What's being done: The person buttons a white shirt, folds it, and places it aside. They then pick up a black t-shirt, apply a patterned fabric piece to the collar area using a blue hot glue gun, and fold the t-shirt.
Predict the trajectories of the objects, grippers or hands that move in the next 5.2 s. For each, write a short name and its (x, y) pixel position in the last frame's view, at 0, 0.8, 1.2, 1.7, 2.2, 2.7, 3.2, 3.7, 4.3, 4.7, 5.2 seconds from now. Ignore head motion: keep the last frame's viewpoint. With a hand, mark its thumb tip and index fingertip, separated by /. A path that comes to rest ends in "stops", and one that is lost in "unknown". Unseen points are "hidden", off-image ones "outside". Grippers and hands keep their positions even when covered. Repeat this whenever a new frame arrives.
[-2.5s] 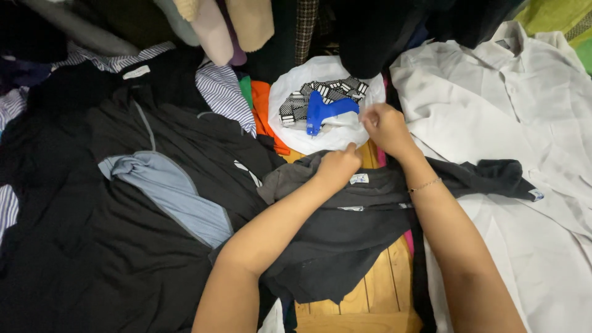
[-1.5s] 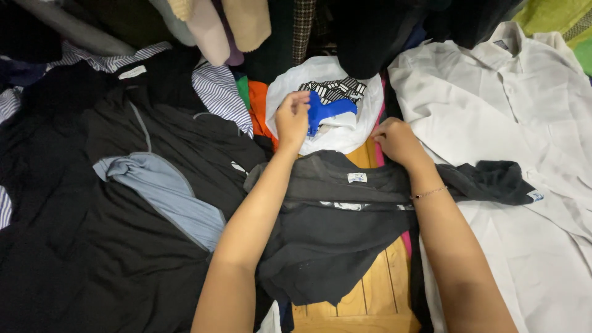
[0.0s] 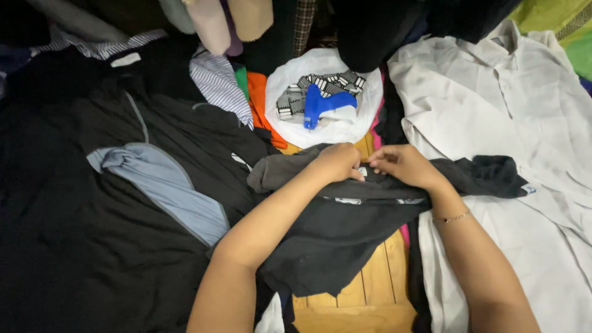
left hand: (362, 180)/(356, 172) (360, 172)/(361, 165) (362, 168)/(361, 167) (364, 172)/(365, 168) (366, 168)/(364, 165) (364, 162)/(361, 164) (362, 161)/(363, 159) (364, 166)/(365, 158) (361, 164)/(364, 159) (363, 173)/(365, 166) (361, 175)/(363, 156)
right hand: (373, 164)/(367, 160) (366, 174)/(365, 164) (365, 170)/(370, 165) (369, 167)/(372, 165) (369, 175)/(372, 166) (367, 166)/(366, 161) (367, 162)/(370, 161) (368, 160)/(368, 161) (381, 174)/(369, 174) (379, 177)/(367, 176) (370, 171)/(368, 167)

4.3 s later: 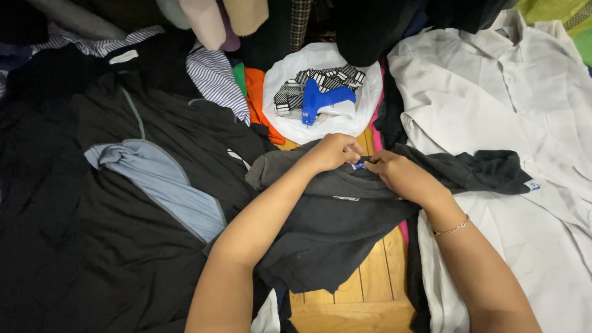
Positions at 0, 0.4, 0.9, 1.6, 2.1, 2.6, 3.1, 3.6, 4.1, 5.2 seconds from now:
blue tagging gun: (320, 98) (320, 98) (320, 98) (320, 98) (320, 98) (320, 98) (318, 94) (324, 84) (362, 84) (368, 77)
left hand: (358, 160)/(361, 155) (360, 169)/(362, 162) (358, 171)/(360, 152) (358, 171)/(361, 152) (358, 172)/(360, 154) (324, 105)/(325, 91) (319, 120)/(304, 84) (318, 109)/(322, 70) (310, 88)/(303, 65) (300, 116)/(303, 94)
right hand: (377, 170)/(365, 169) (376, 173)/(365, 172) (367, 167)/(364, 163) (364, 168)/(363, 164) (371, 164)/(369, 160) (366, 103)/(364, 95) (333, 109)/(329, 86) (341, 107)/(347, 70) (348, 96)/(345, 91) (361, 78)/(353, 77)

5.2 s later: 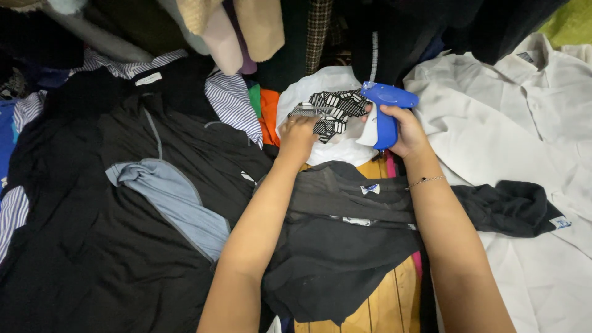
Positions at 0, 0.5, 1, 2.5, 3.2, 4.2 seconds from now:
blue tagging gun: (386, 109) (381, 113) (368, 123) (420, 174) (425, 187) (427, 189)
black-and-white striped hang tag: hidden (311, 114) (320, 120) (394, 172) (395, 181) (395, 184)
left hand: (316, 138)/(320, 116) (322, 121)/(326, 118) (316, 113)/(314, 98) (379, 189)/(374, 184) (370, 170)/(373, 168) (365, 201)/(367, 195)
right hand: (379, 105)/(370, 104) (370, 110)/(364, 109) (346, 127)/(352, 116) (405, 167)/(398, 165) (399, 186)/(399, 177) (396, 188)/(398, 179)

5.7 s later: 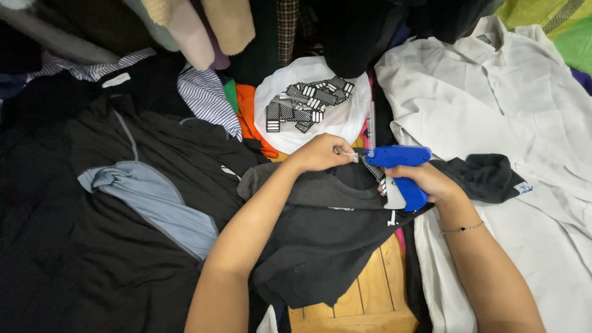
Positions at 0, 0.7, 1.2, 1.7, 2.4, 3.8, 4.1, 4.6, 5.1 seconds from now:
black-and-white striped hang tag: (375, 173) (376, 174) (374, 174) (372, 180) (365, 176) (361, 174) (360, 174) (361, 170) (360, 164)
left hand: (349, 160)/(351, 156) (345, 155)/(350, 157) (346, 155)/(351, 157) (346, 166)/(353, 162) (357, 155)/(360, 149) (361, 151)/(364, 146) (358, 151)/(361, 146) (357, 148)/(360, 141) (350, 144)/(352, 144)
right hand: (376, 177)/(378, 166) (381, 176)/(383, 165) (377, 177)/(380, 165) (373, 183)/(375, 171) (372, 171)/(371, 162) (377, 162)/(365, 180) (373, 162)/(372, 184) (375, 158)/(374, 182) (377, 156)/(377, 180)

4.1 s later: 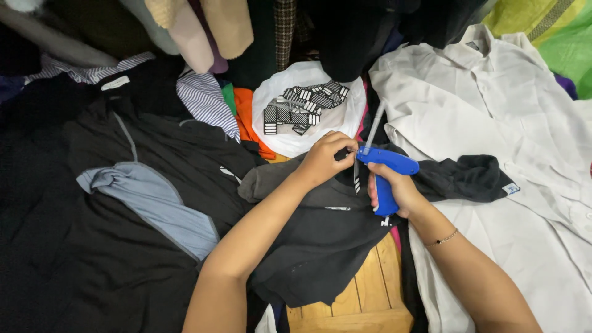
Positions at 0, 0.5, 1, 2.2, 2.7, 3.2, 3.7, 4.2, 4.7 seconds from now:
black printed t-shirt: (336, 227) (336, 225) (335, 225) (330, 224) (330, 224) (336, 224) (335, 222) (340, 222) (406, 201)
blue tagging gun: (387, 172) (387, 168) (390, 166) (329, 95) (322, 108) stops
black-and-white striped hang tag: (356, 176) (357, 172) (357, 166) (353, 169) (353, 169) (353, 169) (350, 171) (357, 173) (422, 150)
left hand: (355, 153)/(358, 148) (354, 150)/(357, 143) (346, 146)/(348, 147) (292, 111)/(291, 107) (302, 117)/(297, 102) (321, 161)/(302, 153) (313, 148)/(305, 146) (323, 197)/(320, 170) (392, 181)/(384, 172)
right hand: (369, 164)/(368, 185) (371, 160)/(371, 183) (373, 158)/(374, 181) (310, 94)/(321, 93) (328, 123)/(336, 91) (397, 153)/(405, 151) (382, 172)/(395, 162) (396, 193)/(398, 185) (463, 147)/(461, 137)

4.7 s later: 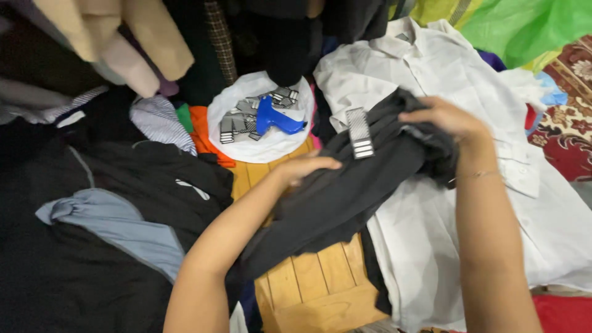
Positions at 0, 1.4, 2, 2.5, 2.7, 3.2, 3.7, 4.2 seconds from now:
black printed t-shirt: (352, 180) (460, 122) (438, 110) (425, 100) (422, 105) (420, 103) (428, 108) (430, 116)
black-and-white striped hang tag: (359, 132) outside (431, 42) (417, 24) (407, 37) (401, 34) stops
left hand: (341, 165)/(338, 160) (403, 53)/(402, 40) (359, 54)/(369, 36) (348, 50)/(355, 28) (344, 64)/(345, 41) (352, 52)/(339, 30) (328, 46)/(311, 37) (386, 138)/(378, 155)
right hand: (392, 123)/(394, 116) (539, 26)/(534, 17) (475, 25)/(479, 12) (430, 24)/outside (412, 44)/(439, 29) (415, 31)/(438, 12) (491, 69)/(491, 63) (480, 141)/(474, 141)

